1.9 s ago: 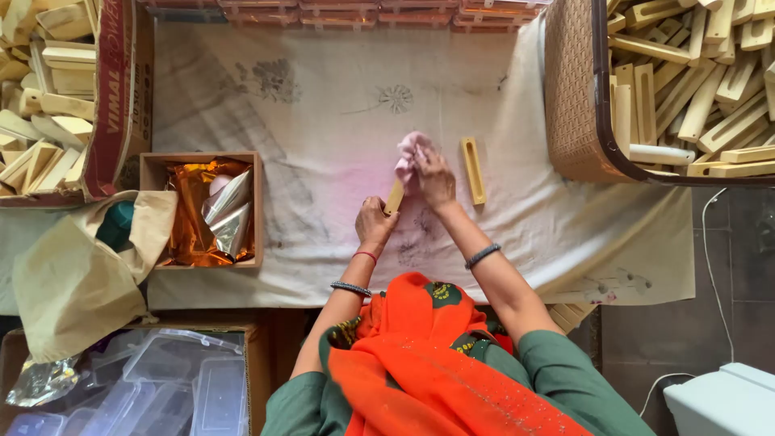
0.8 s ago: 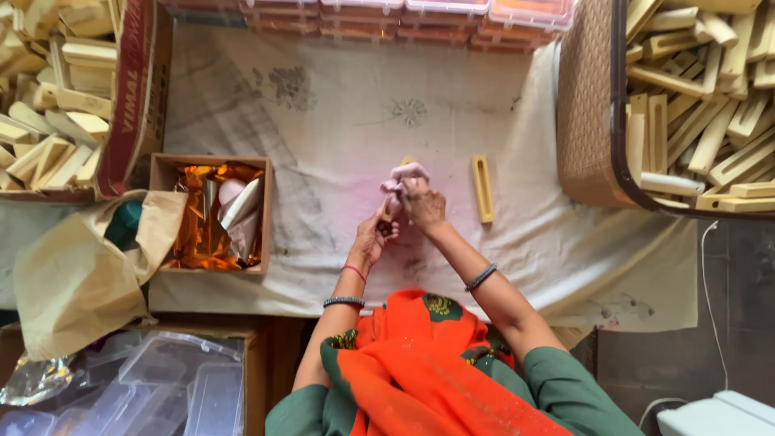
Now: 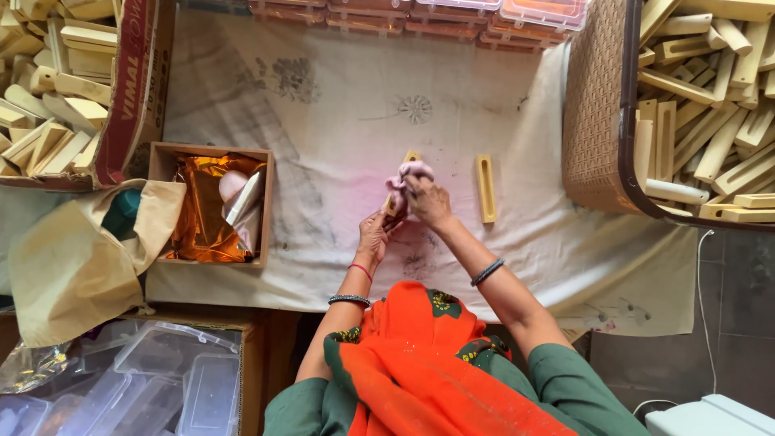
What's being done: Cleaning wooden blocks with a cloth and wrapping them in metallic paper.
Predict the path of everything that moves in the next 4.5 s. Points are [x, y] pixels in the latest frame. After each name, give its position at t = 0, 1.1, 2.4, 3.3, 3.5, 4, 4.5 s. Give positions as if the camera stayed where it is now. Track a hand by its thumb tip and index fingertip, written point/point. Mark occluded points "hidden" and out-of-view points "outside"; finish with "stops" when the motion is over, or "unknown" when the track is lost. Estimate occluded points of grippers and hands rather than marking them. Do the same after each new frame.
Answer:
pink cloth: [408, 182] [386, 199] [405, 213] [393, 218] [413, 167] [428, 166] [426, 161]
slotted wooden block: [400, 185] [403, 186] [385, 205] [389, 182] [405, 208] [412, 207] [412, 213]
left hand: [383, 207]/[393, 205] [382, 207]/[388, 208] [375, 197]/[392, 200] [386, 189]/[392, 189] [388, 194]/[394, 217] [402, 192]/[414, 203] [397, 194]/[409, 223]
right hand: [404, 188]/[405, 177] [394, 208]/[392, 189] [407, 224]/[403, 213] [398, 239]/[392, 225] [409, 187]/[409, 163] [433, 186]/[435, 163] [416, 180]/[427, 159]

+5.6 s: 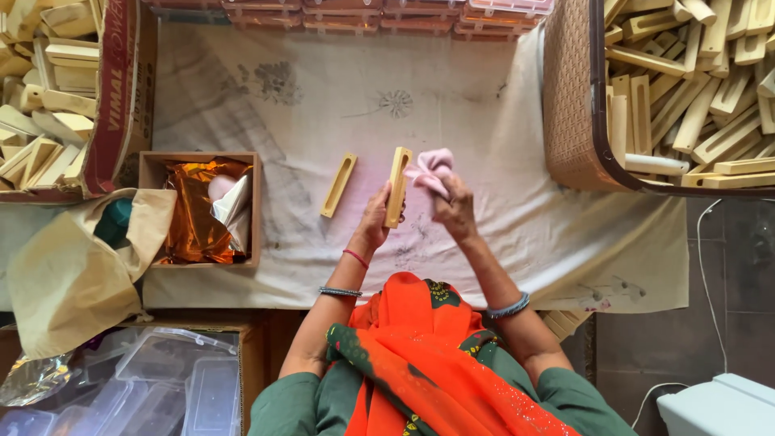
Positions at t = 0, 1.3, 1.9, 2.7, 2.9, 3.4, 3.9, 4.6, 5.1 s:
pink cloth: [430, 171] [401, 204] [426, 140] [405, 151] [410, 157] [408, 198] [381, 187] [376, 218] [390, 147]
slotted wooden block: [397, 187] [384, 185] [397, 192] [401, 208] [402, 209] [390, 184] [382, 180] [369, 174] [392, 211]
left hand: [386, 182]/[400, 190] [369, 175]/[384, 162] [387, 183]/[404, 191] [398, 190]/[397, 181] [403, 196]/[401, 187] [384, 176]/[387, 166] [390, 192]/[399, 179] [355, 166]/[375, 179] [399, 193]/[403, 200]
right hand: [432, 186]/[424, 176] [402, 228]/[395, 211] [434, 146]/[430, 135] [404, 171]/[410, 156] [409, 174]/[413, 161] [396, 224]/[407, 198] [386, 210]/[388, 182] [389, 243]/[377, 209] [395, 147]/[393, 142]

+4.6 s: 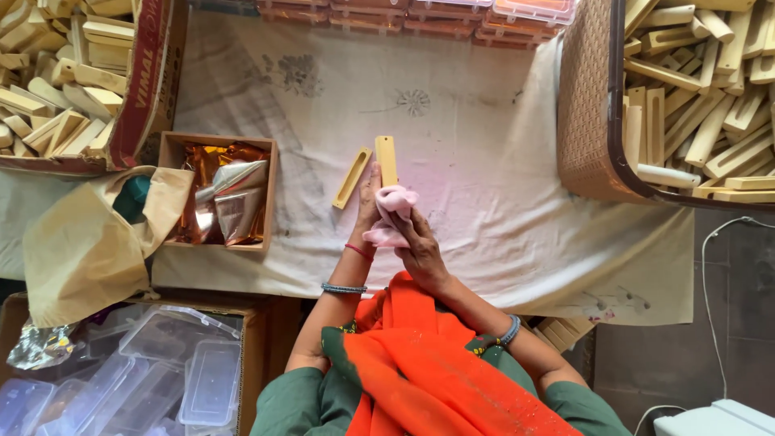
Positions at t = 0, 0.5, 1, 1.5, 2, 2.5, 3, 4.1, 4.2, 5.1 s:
pink cloth: [391, 216] [409, 148] [398, 212] [415, 193] [413, 206] [409, 236] [425, 176] [407, 168] [384, 167] [415, 194]
slotted wooden block: [351, 178] [351, 178] [351, 178] [351, 178] [351, 178] [351, 178] [351, 178] [364, 191] [365, 201] [364, 188]
slotted wooden block: [387, 173] [406, 212] [385, 181] [397, 206] [394, 203] [378, 193] [412, 218] [410, 167] stops
left hand: [374, 165]/[391, 179] [415, 193]/[418, 202] [374, 175]/[391, 164] [393, 187]/[408, 186] [399, 189]/[408, 181] [369, 174]/[386, 180] [418, 203]/[430, 203] [363, 218]/[350, 212] [366, 223]/[354, 218] [362, 212]/[358, 216]
right hand: [401, 241]/[393, 207] [415, 149]/[412, 144] [396, 235]/[400, 206] [424, 185]/[414, 175] [417, 194]/[407, 181] [411, 232]/[407, 220] [423, 189]/[425, 174] [410, 187]/[408, 167] [385, 186]/[383, 171] [420, 207]/[416, 192]

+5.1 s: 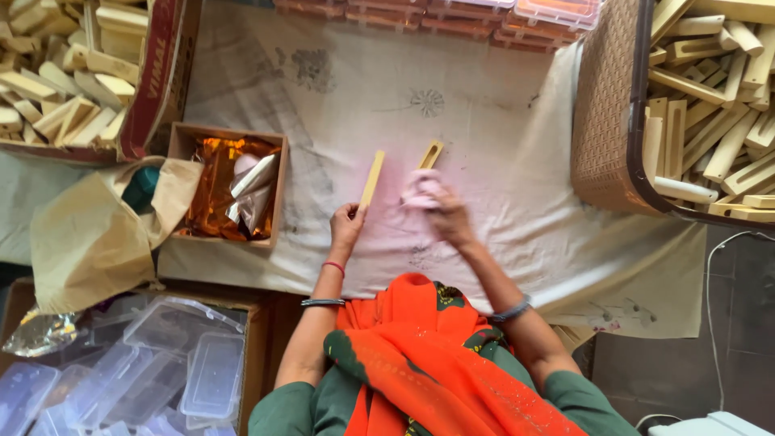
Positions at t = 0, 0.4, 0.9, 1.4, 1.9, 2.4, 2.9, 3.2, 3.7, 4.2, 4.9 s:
pink cloth: [421, 190] [540, 200] stops
slotted wooden block: [372, 182] [413, 183] [466, 211] [440, 191] [404, 176] [410, 174] [419, 160] [421, 162] [422, 156] [413, 160] [406, 156]
slotted wooden block: [426, 163] [426, 163] [417, 172] [411, 181] [411, 181] [413, 180] [420, 166] [422, 168] [423, 161] [413, 165] [407, 162]
left hand: [366, 206]/[362, 210] [397, 208]/[406, 213] [421, 205]/[400, 187] [377, 194]/[363, 174] [367, 191]/[367, 179] [368, 192]/[365, 179] [412, 269]/[414, 242] [408, 270]/[411, 244] [401, 272]/[405, 245] [257, 236]/[256, 229] [231, 207]/[233, 207]
right hand: [426, 203]/[423, 188] [465, 201]/[472, 189] [469, 226]/[476, 208] [451, 203]/[456, 186] [422, 182]/[411, 166] [423, 181]/[414, 166] [435, 178]/[430, 146] [444, 187]/[446, 152] [442, 169]/[437, 148] [417, 174]/[425, 148] [303, 220]/[300, 207]

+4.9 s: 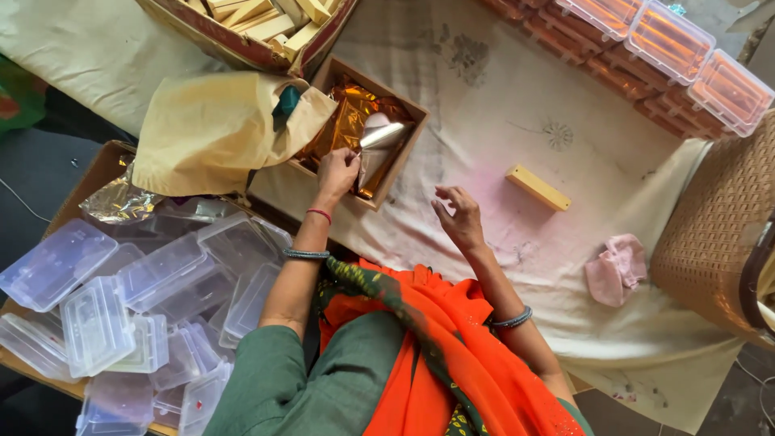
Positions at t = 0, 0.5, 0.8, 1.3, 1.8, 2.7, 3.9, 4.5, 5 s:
orange and silver foil sheet: [367, 140] [345, 135] [359, 139] [364, 133] [370, 134] [371, 135] [304, 105] [350, 108] [468, 188]
left hand: [359, 158]/[356, 158] [362, 153]/[358, 149] [355, 156]/[352, 152] [360, 162]/[347, 142] [384, 145]/[381, 156] [390, 160]/[389, 165] [351, 113]/[356, 110] [397, 134]/[407, 134] [510, 221]/[521, 216]
right hand: [435, 201]/[438, 188] [369, 152]/[364, 130] [381, 160]/[378, 154] [397, 156]/[402, 152] [402, 161]/[404, 156] [398, 164]/[404, 161] [383, 173]/[383, 161] [416, 170]/[417, 161] [523, 193]/[492, 183]

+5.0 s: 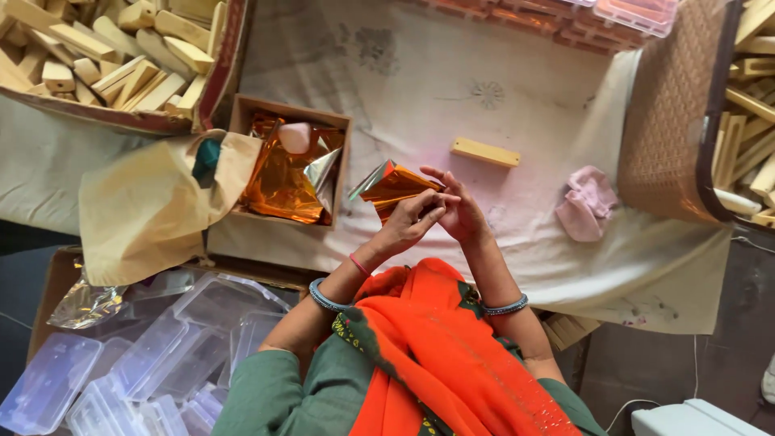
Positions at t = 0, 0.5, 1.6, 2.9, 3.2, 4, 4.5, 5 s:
orange and silver foil sheet: [394, 189] [416, 193] [429, 186] [430, 192] [419, 192] [401, 180] [396, 179] [405, 184]
left hand: [444, 209]/[454, 199] [459, 224]/[461, 224] [412, 179]/[422, 174] [413, 184]/[419, 182] [396, 194]/[399, 195] [401, 186]/[402, 163] [396, 183]/[398, 167] [415, 203]/[412, 174]
right hand: [452, 173]/[422, 171] [446, 191]/[439, 187] [460, 192]/[457, 186] [456, 186]/[458, 186] [450, 187]/[451, 187] [425, 190]/[424, 184] [405, 201]/[411, 176] [434, 206]/[437, 210]

